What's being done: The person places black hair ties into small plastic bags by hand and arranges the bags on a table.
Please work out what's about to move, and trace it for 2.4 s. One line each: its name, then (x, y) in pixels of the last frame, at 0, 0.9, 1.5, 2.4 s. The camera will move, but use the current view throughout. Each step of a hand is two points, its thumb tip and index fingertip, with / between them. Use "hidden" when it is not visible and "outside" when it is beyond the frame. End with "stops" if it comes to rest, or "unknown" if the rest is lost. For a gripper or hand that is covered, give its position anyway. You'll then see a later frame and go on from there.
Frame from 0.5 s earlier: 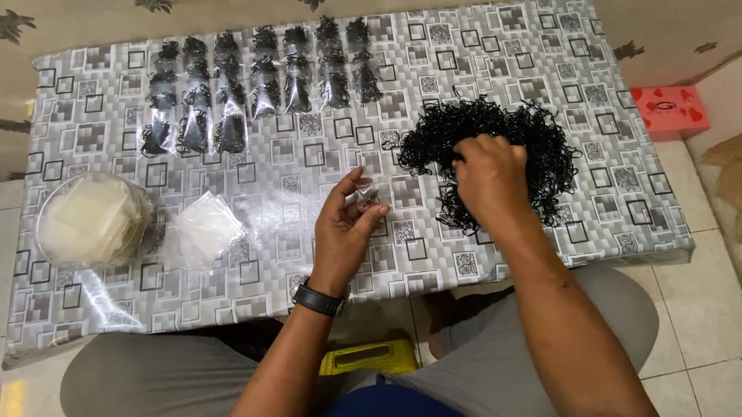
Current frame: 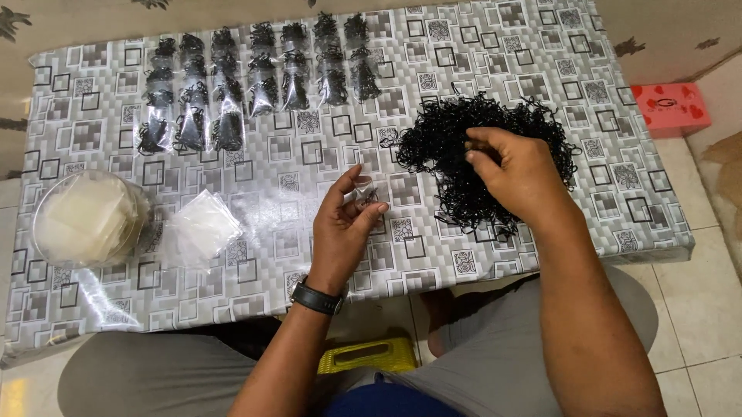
small bunch of black hair ties: (473, 146) (482, 144) (488, 178) (483, 172)
right hand: (479, 154)/(469, 137) (491, 150)/(479, 139) (491, 195)/(490, 167) (488, 183)/(482, 171)

